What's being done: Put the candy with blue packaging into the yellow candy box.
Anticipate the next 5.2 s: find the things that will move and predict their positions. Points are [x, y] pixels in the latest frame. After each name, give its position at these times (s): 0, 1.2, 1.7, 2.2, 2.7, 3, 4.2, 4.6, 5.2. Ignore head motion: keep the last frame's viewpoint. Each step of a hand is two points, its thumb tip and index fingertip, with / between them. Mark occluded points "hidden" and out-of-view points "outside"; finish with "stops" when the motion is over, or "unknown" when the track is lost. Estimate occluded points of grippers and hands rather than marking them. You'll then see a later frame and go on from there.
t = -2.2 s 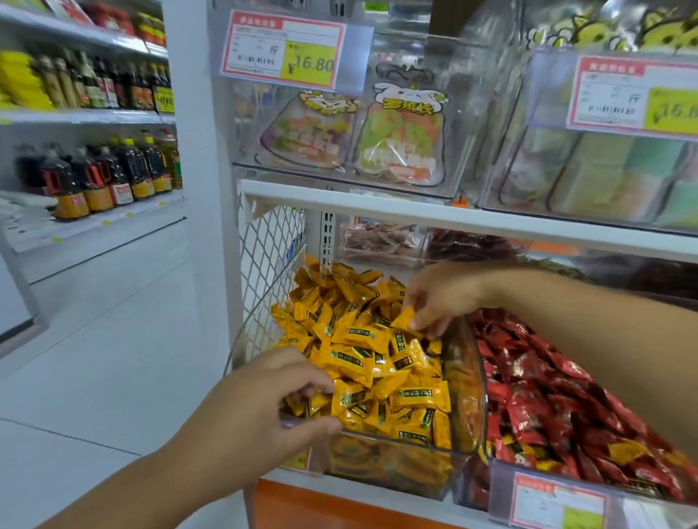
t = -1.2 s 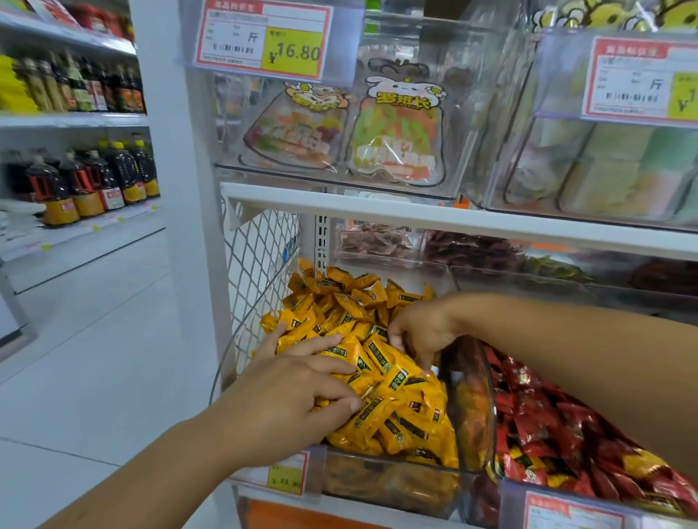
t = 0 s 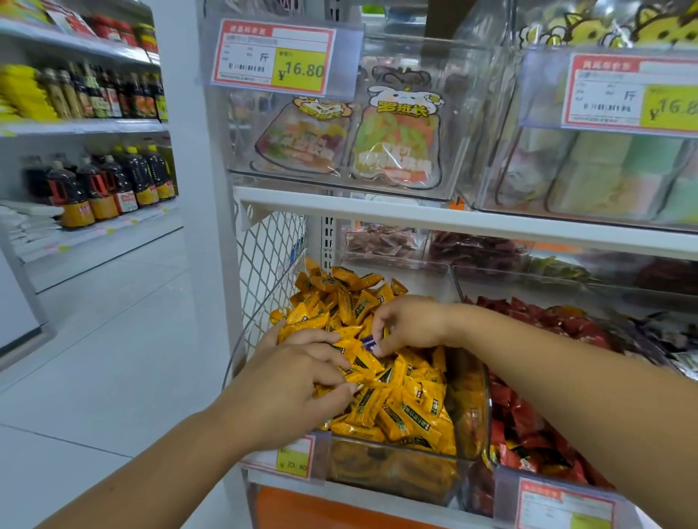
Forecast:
left hand: [358, 386]/[353, 397] [451, 419]/[438, 392] [340, 404]/[362, 363] [344, 395]/[356, 359] [366, 378]/[339, 291] [375, 400]/[373, 350] [355, 355]/[346, 297] [351, 353]/[340, 292] [360, 360]/[342, 285]
right hand: [370, 351]/[369, 341] [670, 309]/[642, 298] [399, 403]/[355, 353] [401, 320]/[385, 306] [360, 355]/[358, 320] [392, 387]/[376, 376] [420, 350]/[386, 316] [406, 327]/[375, 291] [389, 315]/[370, 294]

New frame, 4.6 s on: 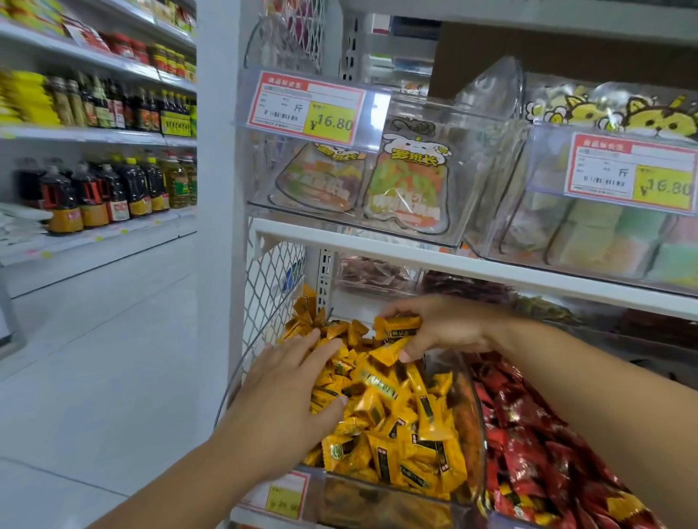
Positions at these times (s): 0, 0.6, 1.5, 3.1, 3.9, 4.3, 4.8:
blue-wrapped candy: hidden hidden hidden hidden hidden [413, 351] [428, 326]
left hand: [349, 387]/[341, 324] [358, 395]/[344, 317] [430, 418]/[435, 404] [390, 407]/[410, 387] [384, 409]/[408, 388] [388, 406]/[401, 382] [398, 398]/[408, 370]
right hand: [403, 362]/[374, 324] [388, 350]/[370, 327] [675, 371]/[655, 356] [418, 347]/[415, 351] [423, 374]/[417, 364] [410, 350]/[400, 346] [434, 332]/[435, 339]

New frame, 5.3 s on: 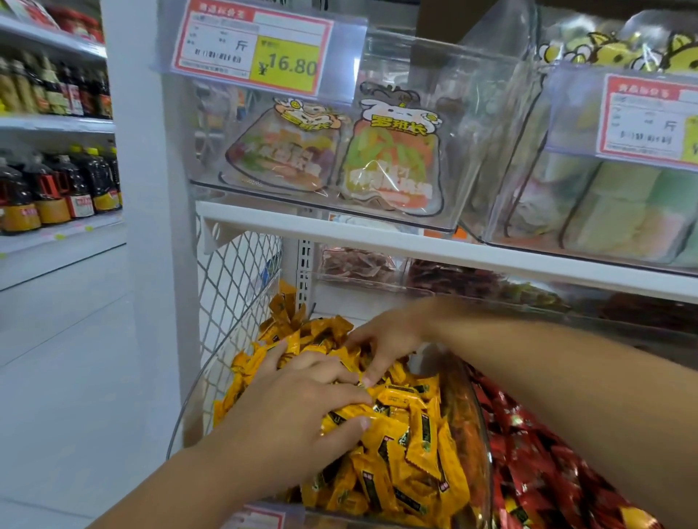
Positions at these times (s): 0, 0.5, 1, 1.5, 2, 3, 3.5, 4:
blue-wrapped candy: hidden hidden hidden [330, 361] [351, 355] hidden hidden hidden
left hand: [378, 417]/[382, 389] [369, 407]/[372, 398] [366, 398]/[355, 366] [372, 402]/[321, 285] [357, 397]/[339, 329] [347, 428]/[335, 372] [345, 427]/[337, 370] [340, 425]/[335, 379]
right hand: [362, 382]/[340, 350] [386, 389]/[347, 345] [360, 349]/[345, 333] [342, 295]/[316, 291] [347, 366]/[330, 345] [288, 359]/[277, 355] [279, 306]/[283, 309] [351, 356]/[339, 353]

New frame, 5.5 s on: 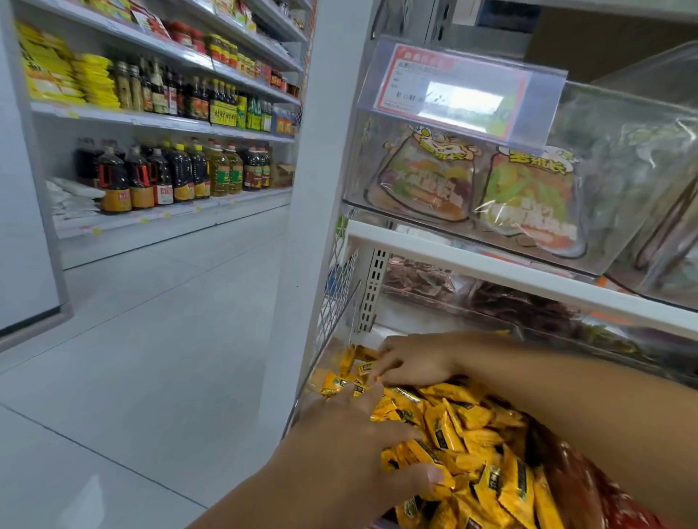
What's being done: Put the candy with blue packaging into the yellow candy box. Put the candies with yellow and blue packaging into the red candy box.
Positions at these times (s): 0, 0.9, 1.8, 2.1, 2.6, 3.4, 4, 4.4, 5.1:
yellow-wrapped candy: hidden hidden hidden hidden hidden outside outside outside [694, 479]
left hand: [437, 468]/[431, 421] [441, 470]/[430, 420] [407, 458]/[379, 364] [377, 467]/[374, 371] [379, 421]/[389, 385] [666, 502]/[672, 463] outside/[675, 506] outside outside/[695, 474]
right hand: [376, 378]/[363, 381] [347, 365]/[342, 361] [452, 440]/[404, 343] [421, 367]/[403, 317] [419, 418]/[408, 364] outside outside/[672, 500] outside outside

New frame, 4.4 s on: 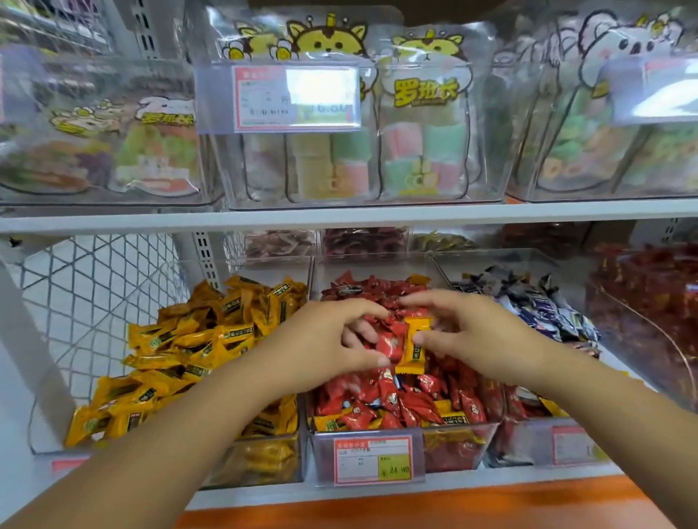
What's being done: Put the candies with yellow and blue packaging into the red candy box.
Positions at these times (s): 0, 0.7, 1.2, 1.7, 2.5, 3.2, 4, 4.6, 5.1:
yellow-wrapped candy: [413, 345] [372, 324] [370, 326] [358, 319] [362, 317] [339, 304] hidden hidden hidden
yellow-wrapped candy: hidden hidden hidden [441, 399] [391, 316] hidden hidden hidden hidden
yellow-wrapped candy: hidden hidden hidden [411, 403] [411, 403] [370, 303] hidden hidden hidden
yellow-wrapped candy: [330, 422] [330, 422] [330, 422] [330, 422] [330, 422] [330, 422] [341, 337] [297, 291] hidden
left hand: [391, 361]/[395, 313] [383, 342]/[378, 320] [381, 346]/[378, 323] [375, 336]/[375, 319] [382, 337]/[377, 312] [375, 325]/[354, 314] [326, 357]/[332, 313] [305, 296]/[313, 292] [301, 310]/[309, 297]
right hand: [407, 334]/[393, 302] [427, 416]/[397, 379] [423, 421]/[391, 379] [405, 358]/[395, 336] [395, 296]/[386, 280] [385, 301]/[380, 297] [337, 336]/[335, 325] [372, 423]/[350, 410] [375, 415]/[348, 398]

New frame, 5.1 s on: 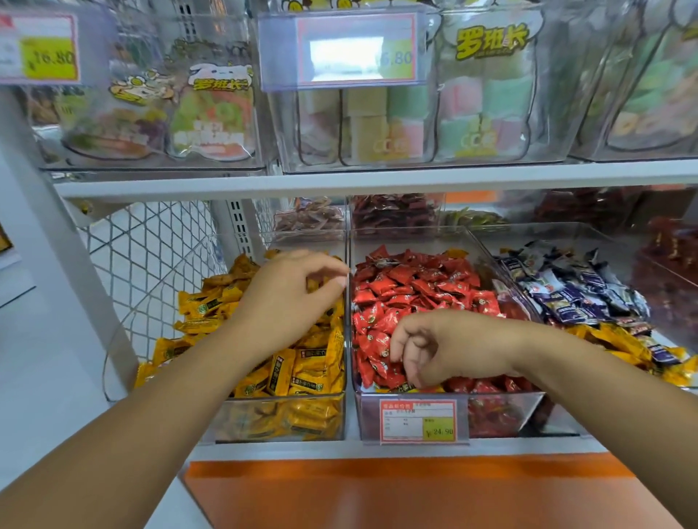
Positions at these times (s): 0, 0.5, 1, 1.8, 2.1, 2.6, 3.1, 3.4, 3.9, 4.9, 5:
yellow-wrapped candy: [428, 388] [397, 324] hidden hidden hidden hidden hidden hidden hidden hidden hidden
blue and white wrapped candy: hidden hidden [372, 387] [383, 296] [327, 272] [311, 283] [299, 292] [311, 265] [497, 229] hidden hidden
blue and white wrapped candy: hidden hidden hidden [395, 385] [395, 385] [386, 325] [403, 304] [405, 287] [431, 322] [420, 325] [411, 327]
left hand: [346, 278]/[353, 266] [395, 326]/[398, 294] [300, 281]/[285, 245] [381, 316]/[378, 277] [315, 262]/[326, 257] [377, 327]/[381, 293] [300, 299]/[301, 277] [320, 270]/[323, 255] [414, 280]/[409, 244] [361, 294]/[368, 262] [358, 295]/[367, 262]
right hand: [419, 381]/[392, 364] [410, 337]/[400, 297] [383, 388]/[363, 383] [381, 292]/[379, 294] [388, 346]/[380, 345] [377, 333]/[387, 343] [406, 303]/[390, 296] [409, 289]/[401, 287] [496, 231]/[495, 222] [425, 328]/[400, 309] [418, 342]/[394, 311]

